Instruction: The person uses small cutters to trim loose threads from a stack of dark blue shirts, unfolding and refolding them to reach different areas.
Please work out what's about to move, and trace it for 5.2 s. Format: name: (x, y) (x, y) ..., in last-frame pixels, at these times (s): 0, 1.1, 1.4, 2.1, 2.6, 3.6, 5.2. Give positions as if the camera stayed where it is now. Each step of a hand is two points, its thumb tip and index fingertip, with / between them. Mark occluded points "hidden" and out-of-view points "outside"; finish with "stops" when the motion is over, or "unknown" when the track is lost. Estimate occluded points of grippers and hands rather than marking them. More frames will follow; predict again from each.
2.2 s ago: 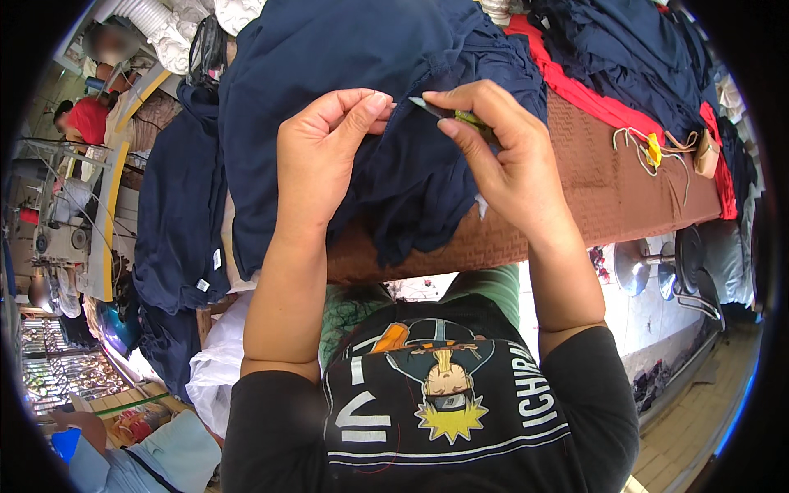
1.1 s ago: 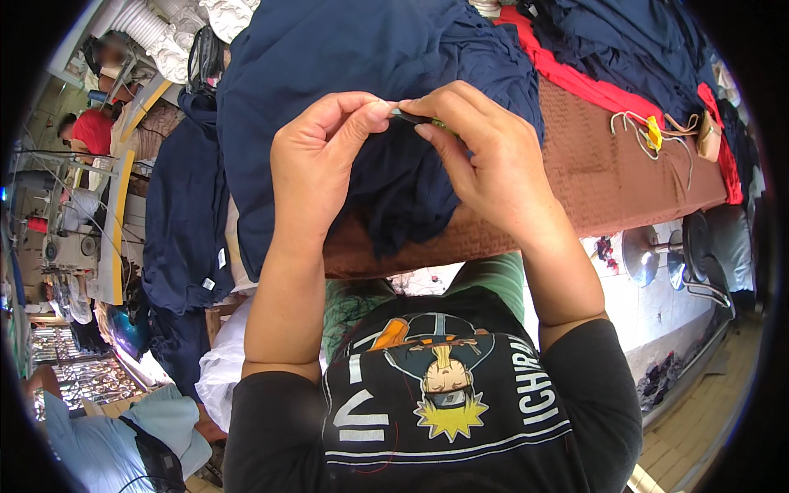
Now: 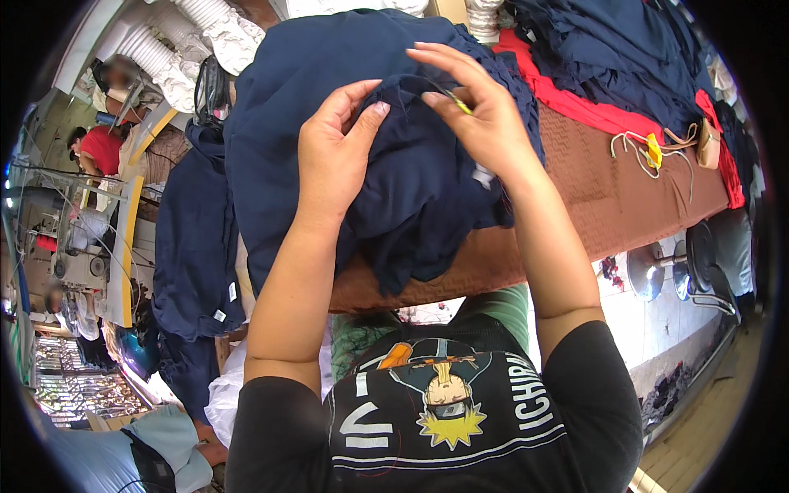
yellow-handled thread snips: (459, 102) (487, 131) (515, 175) (494, 158) (481, 138) (455, 164) (447, 195)
navy shirt with logo label: (376, 145) (376, 158) (372, 166) (387, 157) (383, 159) (372, 167) (382, 166)
left hand: (384, 103)/(382, 82) (405, 126)/(412, 124) (391, 141)/(396, 131) (406, 141)/(392, 104) (411, 137)/(416, 123) (406, 133)/(408, 126) (384, 174)/(397, 174)
right hand: (427, 100)/(413, 66) (450, 136)/(441, 118) (476, 154)/(473, 141) (441, 162)/(451, 134) (436, 134)/(434, 133) (451, 171)/(446, 152) (443, 205)/(436, 175)

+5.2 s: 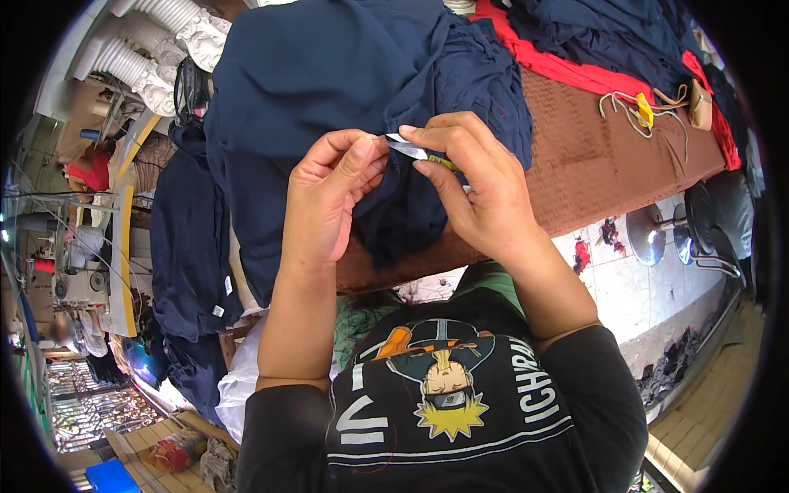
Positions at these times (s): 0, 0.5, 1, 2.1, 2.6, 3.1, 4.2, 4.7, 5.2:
yellow-handled thread snips: (428, 155) (541, 111) (464, 119) (480, 172) (504, 161) (447, 169) (530, 116) (435, 149) (477, 214)
navy shirt with logo label: (357, 133) (380, 149) (370, 130) (369, 139) (358, 142) (359, 144) (361, 103) (329, 128) (324, 134)
left hand: (360, 140)/(375, 140) (360, 116)/(407, 108) (402, 107)/(412, 95) (408, 169)/(400, 137) (415, 179)/(408, 143) (414, 182)/(406, 143) (345, 152)/(357, 93) (349, 166)/(356, 113) (342, 179)/(338, 133)
right hand: (425, 166)/(413, 136) (496, 102)/(509, 87) (433, 124)/(433, 134) (435, 162)/(429, 144) (442, 180)/(449, 150) (445, 176)/(449, 156) (508, 117)/(516, 96) (393, 148)/(394, 155) (433, 229)/(442, 211)

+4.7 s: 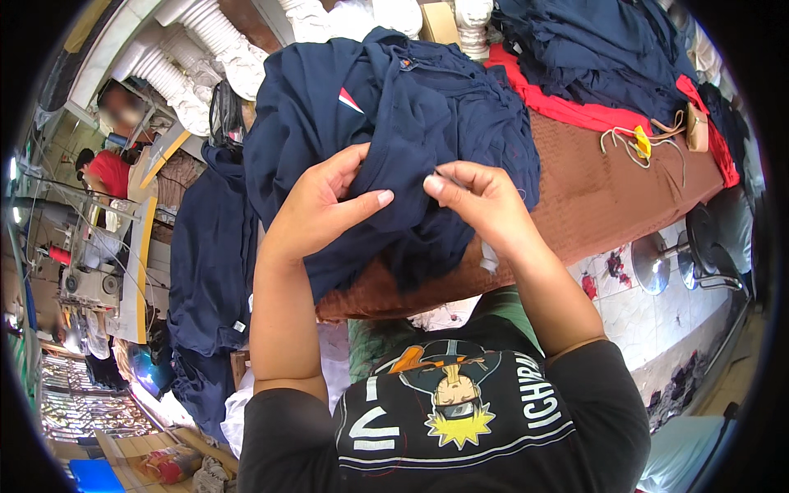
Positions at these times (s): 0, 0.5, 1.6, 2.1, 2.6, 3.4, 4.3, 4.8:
yellow-handled thread snips: (459, 185) (494, 239) (455, 175) (431, 186) (484, 163) (603, 123) (614, 30) (593, 137)
navy shirt with logo label: (372, 163) (369, 167) (358, 175) (356, 177) (355, 194) (369, 165) (382, 94) (386, 166)
left hand: (389, 196)/(394, 152) (383, 206)/(379, 168) (386, 180)/(387, 173) (376, 180)/(386, 177) (304, 392)/(310, 349) (369, 109)/(367, 112) (160, 57)/(168, 38) (298, 255)/(258, 233)
right hand: (425, 183)/(424, 189) (456, 252)/(464, 237) (435, 186)/(434, 157) (425, 192)/(418, 173) (464, 169)/(463, 139) (568, 96)/(554, 133) outside/(600, 15) (564, 128)/(565, 131)

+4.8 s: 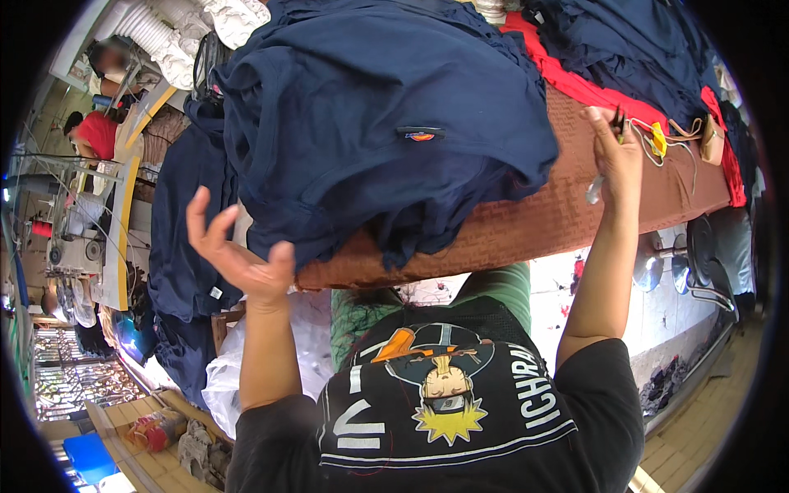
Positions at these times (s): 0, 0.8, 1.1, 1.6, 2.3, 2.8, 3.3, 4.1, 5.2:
yellow-handled thread snips: (619, 126) (535, 76) (542, 90) (534, 91) (515, 107) (510, 135) (532, 71) (490, 113) (472, 116)
navy shirt with logo label: (382, 123) (384, 120) (403, 113) (418, 116) (411, 121) (384, 134) (382, 118) (398, 123) (387, 140)
left hand: (271, 223)/(228, 197) (296, 114)/(283, 112) (332, 93)/(314, 82) (472, 85)/(467, 70) (472, 80)/(467, 76) (374, 212)/(339, 155) (343, 98)/(334, 89) (421, 127)/(445, 88) (433, 86)/(421, 87)
right hand: (588, 109)/(588, 113) (507, 69)/(502, 75) (507, 81)/(503, 87) (497, 85)/(496, 89) (497, 112)/(513, 101) (483, 128)/(485, 90) (509, 54)/(516, 28) (454, 106)/(455, 107) (455, 126)/(466, 106)

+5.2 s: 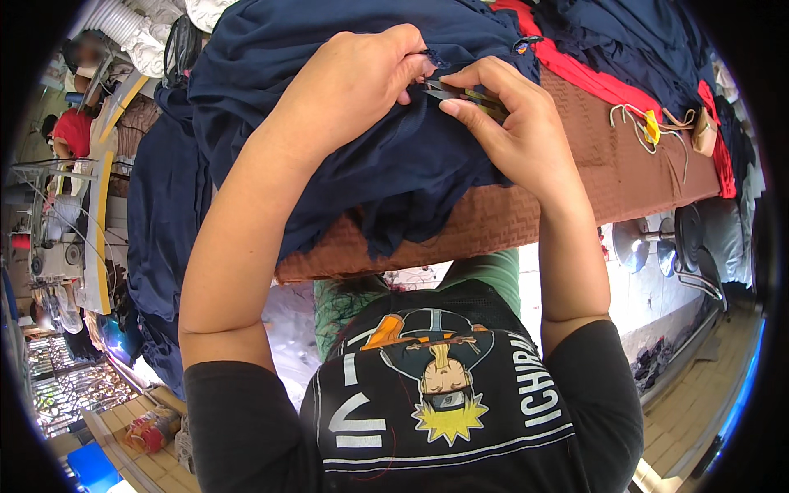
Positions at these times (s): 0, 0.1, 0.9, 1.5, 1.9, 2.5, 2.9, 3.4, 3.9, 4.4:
yellow-handled thread snips: (466, 96) (463, 96) (462, 94) (475, 107) (461, 102) (529, 83) (440, 97) (429, 77) (444, 68) (519, 206)
navy shirt with logo label: (370, 123) (369, 124) (368, 119) (373, 117) (374, 115) (362, 144) (359, 113) (355, 109) (366, 106) (366, 110)
left hand: (423, 63)/(409, 64) (423, 64)/(409, 65) (417, 51)/(416, 46) (415, 48)/(416, 53) (424, 49)/(421, 57) (98, 93)/outside (352, 108)/(323, 71) (361, 111)/(336, 66) (354, 114)/(327, 63) (342, 113)/(316, 63)
right hand: (447, 107)/(459, 85) (445, 106)/(455, 84) (440, 103)/(452, 85) (454, 110)/(464, 99) (437, 101)/(450, 92) (501, 89)/(516, 69) (402, 97)/(400, 76) (379, 93)/(386, 90) (391, 79)/(391, 77) (467, 227)/(465, 218)

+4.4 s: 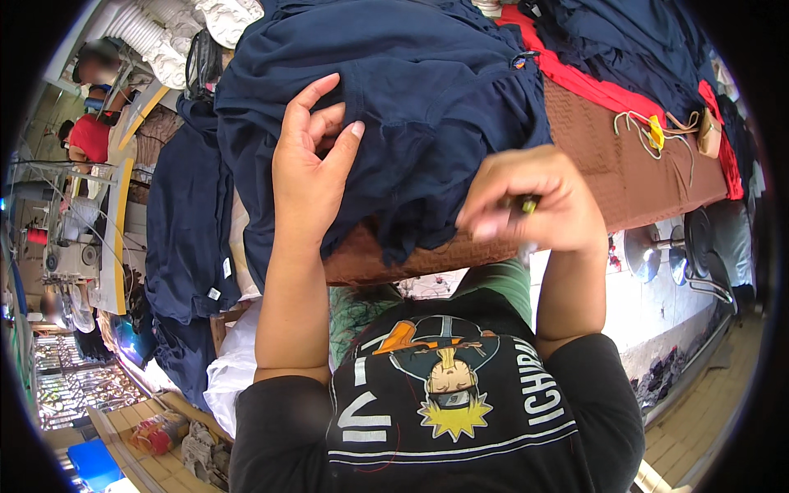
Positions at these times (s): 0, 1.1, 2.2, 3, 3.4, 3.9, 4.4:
yellow-handled thread snips: (520, 207) (448, 154) (465, 140) (453, 97) (473, 122) (451, 142) (451, 138)
left hand: (361, 126)/(336, 80) (399, 145)/(387, 123) (320, 214)/(334, 225) (400, 120)/(407, 105) (397, 138)/(383, 120) (398, 155)/(397, 145) (393, 155)/(391, 145)
right hand: (474, 228)/(471, 218) (439, 149)/(436, 136) (431, 144)/(437, 117) (421, 107)/(420, 115) (438, 121)/(446, 107) (449, 152)/(445, 127) (446, 146)/(443, 128)

